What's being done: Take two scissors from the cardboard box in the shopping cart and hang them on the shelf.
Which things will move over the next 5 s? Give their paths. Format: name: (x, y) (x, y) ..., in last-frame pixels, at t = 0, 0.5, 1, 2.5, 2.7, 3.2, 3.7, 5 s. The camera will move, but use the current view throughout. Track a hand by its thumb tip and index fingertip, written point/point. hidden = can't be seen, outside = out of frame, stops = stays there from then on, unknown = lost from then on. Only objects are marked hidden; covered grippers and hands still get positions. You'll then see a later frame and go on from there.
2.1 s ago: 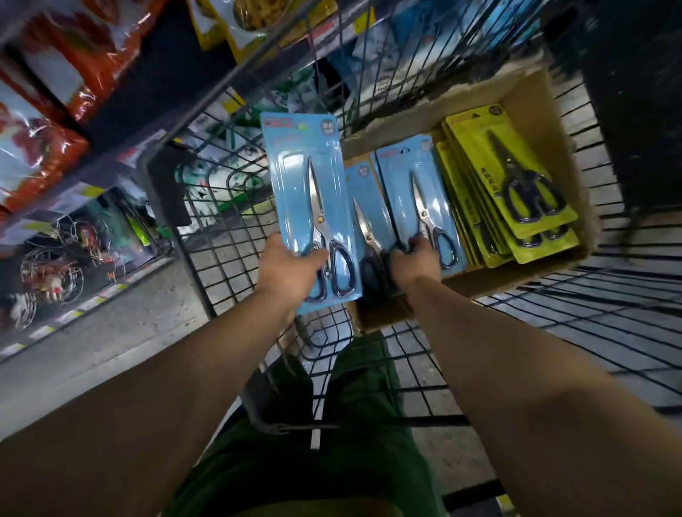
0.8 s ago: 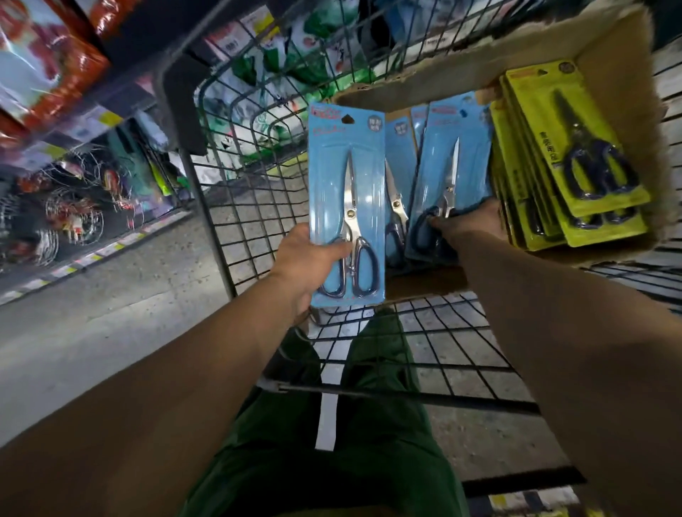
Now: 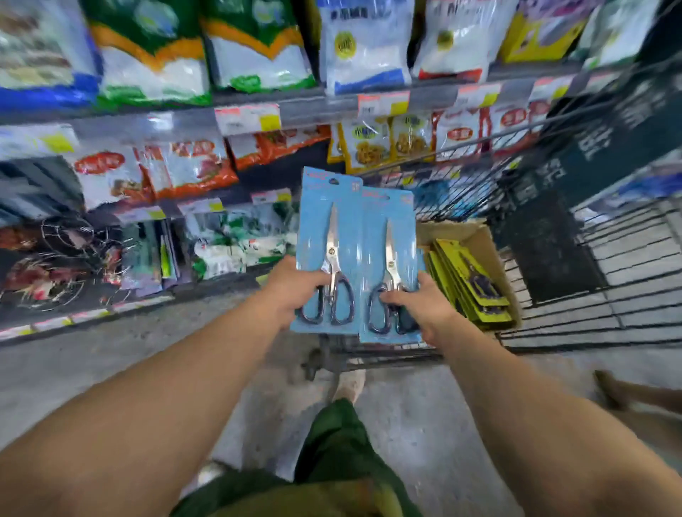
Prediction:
scissors on blue card: (329, 252) outside hidden outside outside outside outside outside
scissors on blue card: (388, 264) outside outside outside outside outside hidden hidden
left hand: (331, 281)/(327, 271) outside outside outside outside outside outside outside
right hand: (379, 299)/(395, 282) outside outside outside outside outside outside outside

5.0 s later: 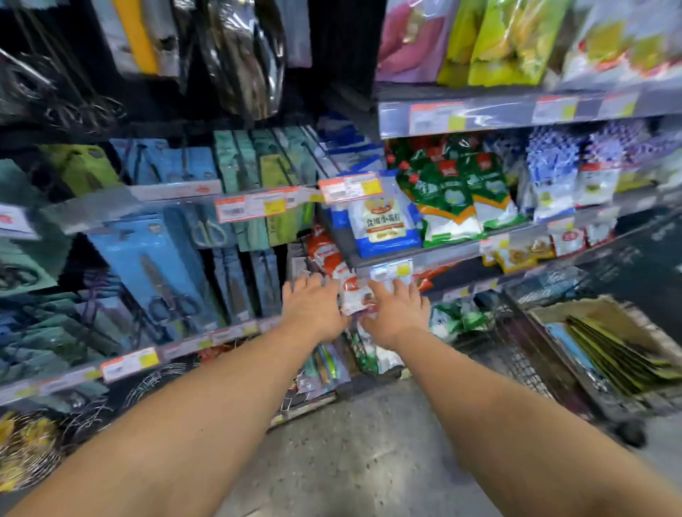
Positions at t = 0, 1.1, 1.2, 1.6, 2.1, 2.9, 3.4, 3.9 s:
scissors on blue card: hidden (566, 354) (566, 354) (566, 354) (566, 354) (554, 356) (579, 344) (564, 349)
left hand: (353, 315)/(335, 281) (607, 303)/(589, 280) (602, 303)/(584, 280) (586, 310)/(560, 290) (591, 346)/(561, 329) (583, 352)/(560, 337) (592, 355)/(572, 352) (580, 363)/(560, 357)
right hand: (360, 314)/(370, 278) (632, 314)/(644, 304) (626, 319)/(637, 311) (618, 333)/(618, 322) (605, 368)/(589, 353) (572, 370)/(570, 375) (593, 359)/(585, 366) (581, 380)/(593, 368)

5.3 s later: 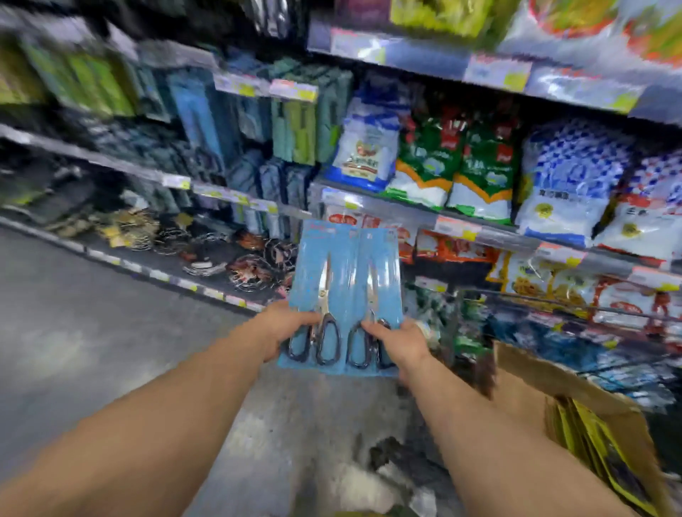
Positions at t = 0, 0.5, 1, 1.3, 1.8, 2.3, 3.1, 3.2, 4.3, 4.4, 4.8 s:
scissors on blue card: (322, 296) (125, 243) (143, 177) (139, 165) (139, 142) (141, 139) (162, 142) (167, 139) (205, 132) stops
scissors on blue card: (374, 302) (184, 224) (190, 164) (189, 148) (184, 132) (192, 131) (185, 104) (185, 104) hidden hidden hidden
left hand: (329, 318)/(320, 317) (130, 250)/(123, 259) (146, 179)/(137, 192) (140, 164)/(133, 180) (137, 143)/(133, 150) (141, 144)/(135, 149) (157, 153)/(160, 155) (163, 152)/(165, 153) (196, 159)/(196, 151) (205, 162)/(208, 150) (269, 193)/(279, 175)
right hand: (359, 323)/(370, 322) (179, 246)/(200, 245) (182, 180)/(205, 186) (190, 161)/(210, 169) (178, 143)/(207, 160) (192, 146)/(215, 161) (168, 145)/(169, 151) (174, 145)/(172, 149) (208, 161)/(238, 152) (214, 165)/(241, 156) (277, 197)/(306, 183)

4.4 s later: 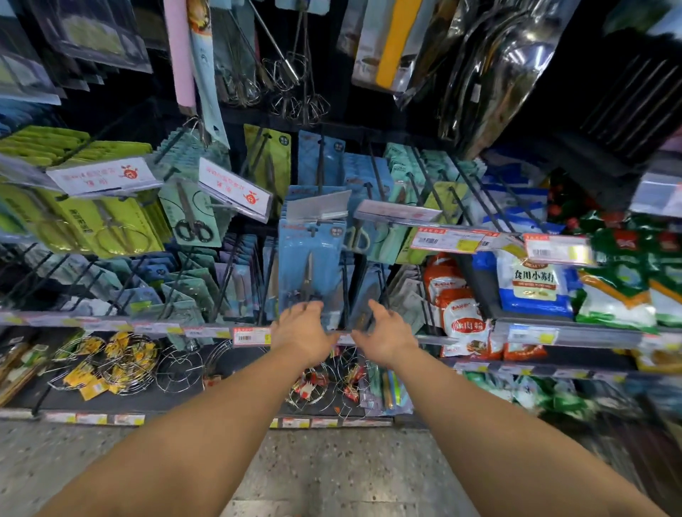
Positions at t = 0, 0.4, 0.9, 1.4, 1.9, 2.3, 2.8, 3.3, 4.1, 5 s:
left hand: (341, 330)/(320, 299) (486, 375)/(466, 331) outside outside outside outside outside outside outside outside
right hand: (351, 328)/(371, 298) (505, 381)/(521, 343) outside outside outside outside outside outside outside outside

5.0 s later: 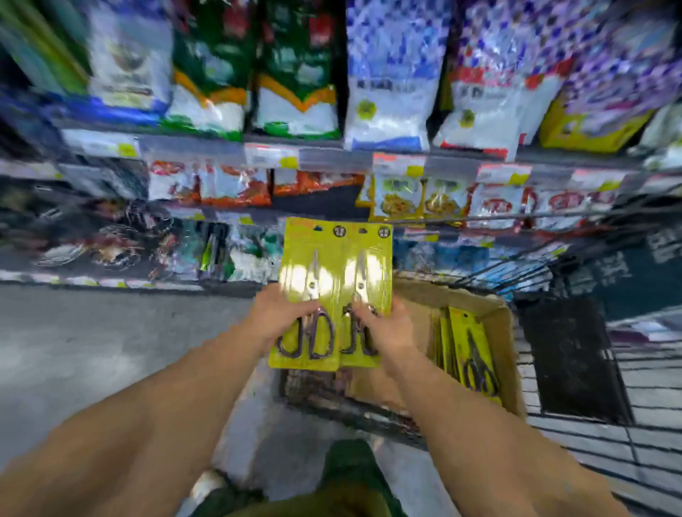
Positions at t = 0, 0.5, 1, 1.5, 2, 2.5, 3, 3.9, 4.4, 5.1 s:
scissors on yellow card: (310, 293) outside outside outside outside outside outside outside outside outside
scissors on yellow card: (365, 293) outside outside outside outside outside outside hidden hidden hidden
left hand: (326, 297)/(294, 294) outside outside outside outside outside outside outside outside outside
right hand: (349, 302)/(365, 301) outside outside outside outside outside outside outside outside outside

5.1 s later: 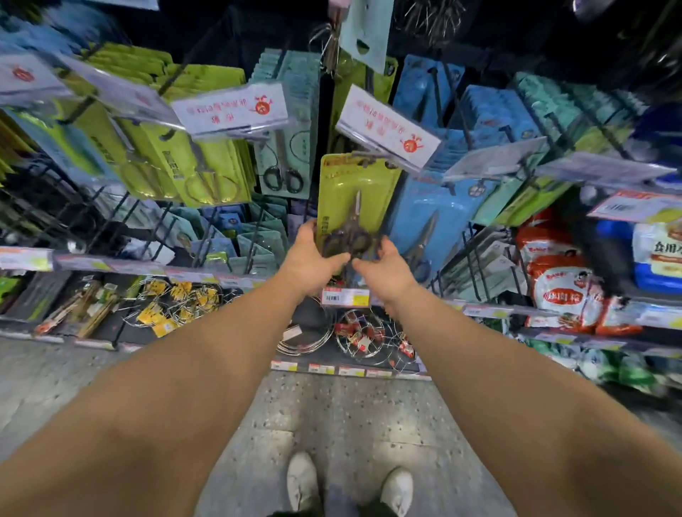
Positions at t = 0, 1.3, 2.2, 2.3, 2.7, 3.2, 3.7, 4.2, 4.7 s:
left hand: (346, 259)/(318, 229) outside outside outside outside outside outside outside outside
right hand: (352, 262)/(370, 240) outside outside outside outside outside outside outside outside

